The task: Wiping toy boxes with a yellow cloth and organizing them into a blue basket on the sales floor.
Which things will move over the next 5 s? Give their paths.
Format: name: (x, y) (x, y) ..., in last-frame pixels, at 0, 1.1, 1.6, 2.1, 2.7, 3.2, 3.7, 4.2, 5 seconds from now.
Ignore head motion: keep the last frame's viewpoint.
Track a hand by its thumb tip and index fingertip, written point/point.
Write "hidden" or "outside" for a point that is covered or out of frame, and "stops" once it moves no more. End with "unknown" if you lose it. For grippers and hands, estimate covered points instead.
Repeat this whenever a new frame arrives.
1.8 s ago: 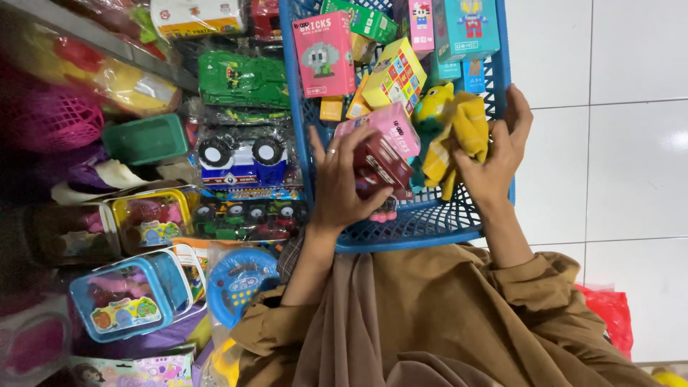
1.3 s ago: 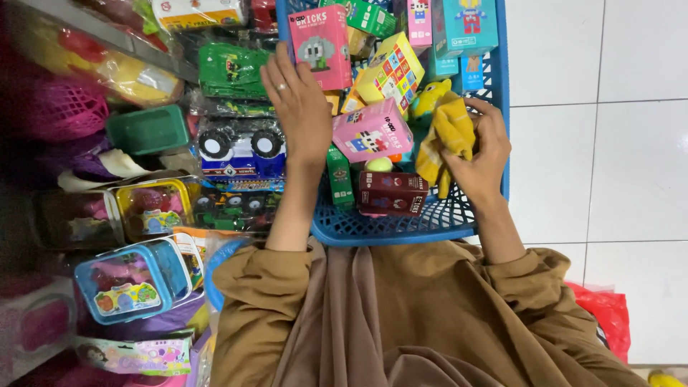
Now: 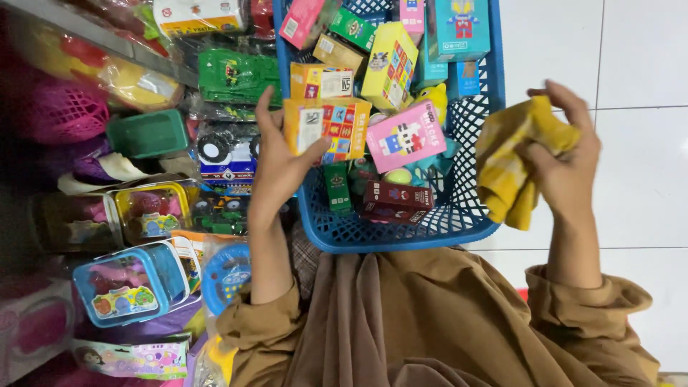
yellow cloth: (518, 156) (519, 231) outside outside outside outside outside outside hidden
golden yellow Bricks box: (326, 129) (326, 222) outside outside outside outside outside outside outside
left hand: (327, 142)/(272, 89) (309, 237)/(315, 240) outside outside outside outside outside outside outside
right hand: (521, 148)/(523, 100) (539, 216)/(542, 190) outside/(434, 359) outside outside outside outside outside unknown

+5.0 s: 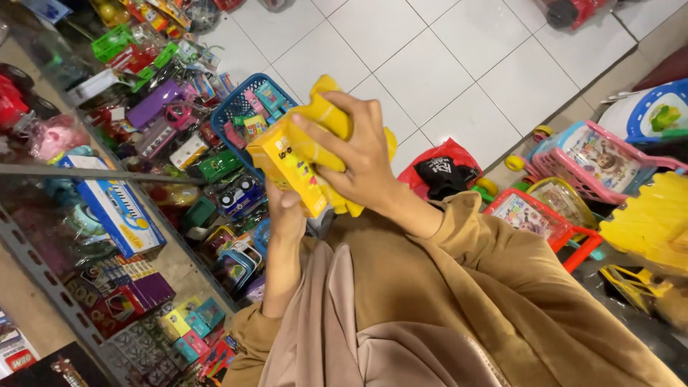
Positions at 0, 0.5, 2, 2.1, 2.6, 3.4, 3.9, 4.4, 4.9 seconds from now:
yellow cloth: (335, 140) (283, 184) (227, 237) (221, 263) (251, 246) (199, 189) (200, 230) (203, 273) (234, 249)
golden yellow Bricks box: (288, 167) (282, 223) (226, 300) (205, 308) (186, 291) (194, 245) (177, 277) (172, 296) (181, 303)
left hand: (287, 196)/(292, 151) (269, 238)/(265, 195) (210, 326)/(196, 334) (206, 329)/(191, 333) (222, 284)/(155, 332) (217, 259)/(163, 256) (202, 280)/(154, 290) (202, 289)/(169, 292) (210, 288)/(167, 327)
right hand: (310, 159)/(299, 116) (271, 216)/(237, 183) (215, 252)/(199, 253) (219, 274)/(191, 265) (220, 262)/(199, 259) (209, 208)/(193, 194) (195, 246)/(171, 213) (209, 283)/(168, 263) (226, 255)/(203, 249)

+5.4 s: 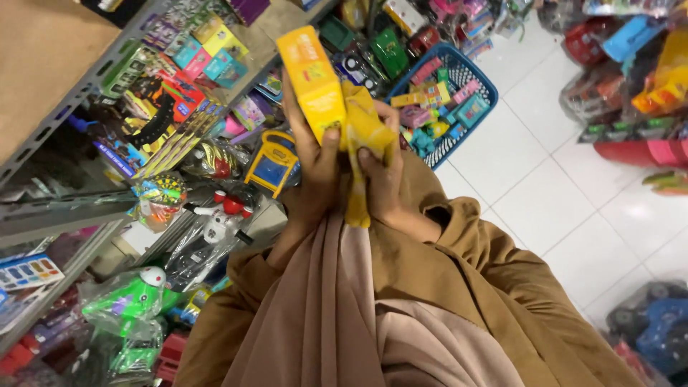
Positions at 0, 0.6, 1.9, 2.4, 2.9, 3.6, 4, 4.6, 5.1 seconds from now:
yellow cloth: (365, 140) (371, 143) (340, 135) (379, 107) (355, 127) (263, 183) (284, 132) (205, 182) (262, 159)
golden yellow Bricks box: (312, 86) (354, 77) (288, 119) (291, 110) (260, 119) (231, 135) (249, 155) (188, 175) (215, 199)
left hand: (333, 126)/(288, 75) (335, 120)/(338, 91) (276, 154)/(303, 110) (347, 126)/(247, 106) (324, 130)/(216, 122) (266, 186)/(244, 138) (301, 211)/(223, 127) (214, 207)/(185, 170) (194, 224)/(188, 182)
right hand: (362, 148)/(363, 112) (356, 155)/(366, 122) (333, 149)/(335, 102) (373, 86)/(337, 80) (344, 114)/(340, 96) (261, 203)/(234, 168) (266, 157)/(277, 113) (207, 196)/(186, 143) (265, 172)/(253, 115)

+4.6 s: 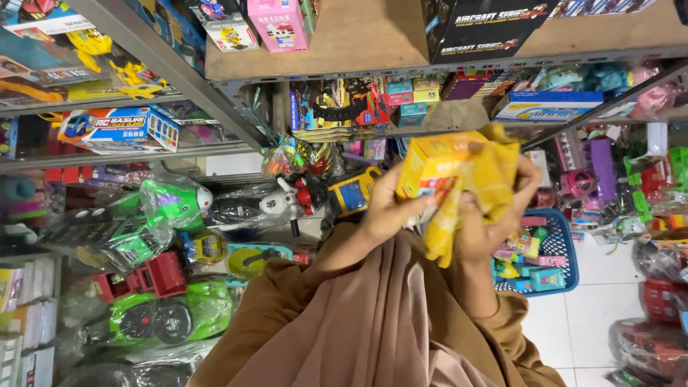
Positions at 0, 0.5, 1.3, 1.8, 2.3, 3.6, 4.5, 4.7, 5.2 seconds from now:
yellow cloth: (482, 188) (488, 198) (423, 194) (426, 181) (391, 186) (429, 173) (566, 193) (534, 202) (538, 219)
golden yellow Bricks box: (435, 167) (431, 194) (385, 181) (388, 155) (369, 156) (411, 131) (480, 201) (460, 190) (462, 209)
left hand: (433, 200)/(431, 161) (406, 198)/(417, 167) (394, 213)/(399, 172) (384, 197)/(394, 161) (349, 187)/(377, 169) (390, 156)/(412, 142) (461, 250)/(490, 183) (468, 218)/(479, 172) (444, 201)/(452, 206)
right hand: (468, 196)/(503, 159) (489, 209)/(509, 168) (415, 199)/(421, 160) (399, 203)/(419, 157) (368, 212)/(374, 177) (393, 195)/(415, 164) (547, 210)/(571, 167) (503, 212)/(542, 184) (531, 223)/(556, 193)

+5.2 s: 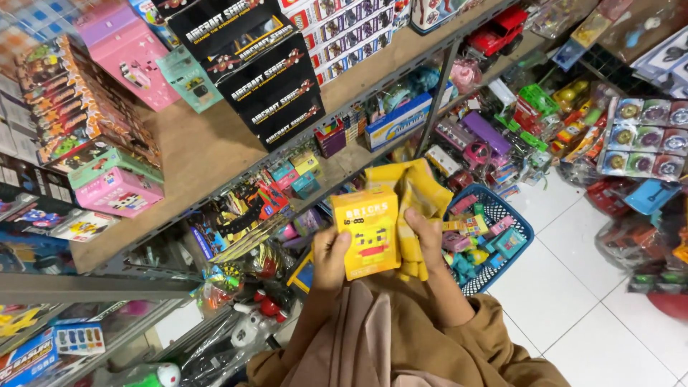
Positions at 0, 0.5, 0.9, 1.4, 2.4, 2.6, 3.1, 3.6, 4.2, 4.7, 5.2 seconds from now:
yellow cloth: (415, 204) (395, 228) (379, 235) (356, 258) (369, 236) (389, 207) (369, 224) (375, 218) (376, 219) (369, 229) (361, 228)
golden yellow Bricks box: (367, 232) (356, 224) (348, 236) (324, 220) (340, 201) (357, 222) (339, 196) (349, 180) (350, 182) (339, 182) (328, 192)
left hand: (348, 236)/(359, 234) (380, 254)/(338, 197) (350, 244)/(353, 207) (315, 224)/(344, 199) (334, 216)/(355, 182) (356, 239)/(365, 202) (340, 219)/(370, 173) (347, 199)/(371, 180) (352, 202)/(369, 180) (337, 204)/(365, 180) (329, 209)/(344, 178)
right hand: (408, 212)/(415, 176) (385, 235)/(407, 185) (369, 247)/(381, 205) (346, 264)/(354, 227) (361, 246)/(369, 210) (372, 221)/(384, 175) (358, 240)/(358, 201) (371, 228)/(374, 192) (369, 232)/(378, 198) (361, 239)/(364, 203) (357, 241)/(360, 207)

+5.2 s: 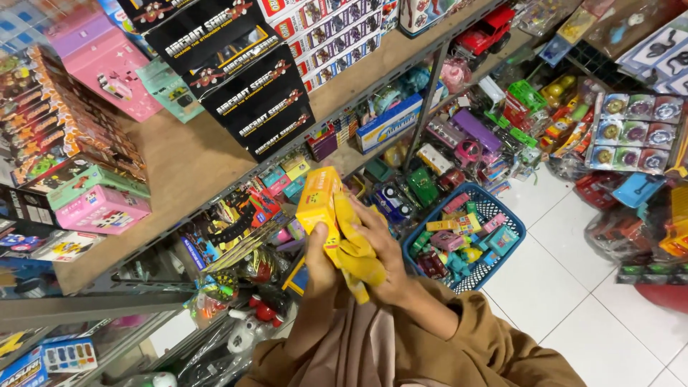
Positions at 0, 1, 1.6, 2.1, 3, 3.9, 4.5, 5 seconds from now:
yellow cloth: (354, 247) (373, 237) (365, 219) (386, 214) (409, 194) (358, 243) (406, 217) (404, 221)
golden yellow Bricks box: (319, 206) (341, 207) (318, 194) (370, 244) (365, 226) (341, 185) (344, 203) (350, 205)
left hand: (320, 226)/(335, 190) (313, 220)/(342, 193) (336, 208)/(296, 188) (389, 255)/(352, 202) (325, 236)/(338, 209) (339, 225)/(332, 193) (320, 209)/(352, 189) (330, 206)/(367, 188)
right hand: (350, 260)/(352, 225) (363, 246)/(371, 208) (357, 226)/(366, 189) (380, 216)/(358, 185) (413, 211)/(418, 189) (341, 266)/(343, 243) (394, 236)/(398, 233) (395, 258)/(401, 261)

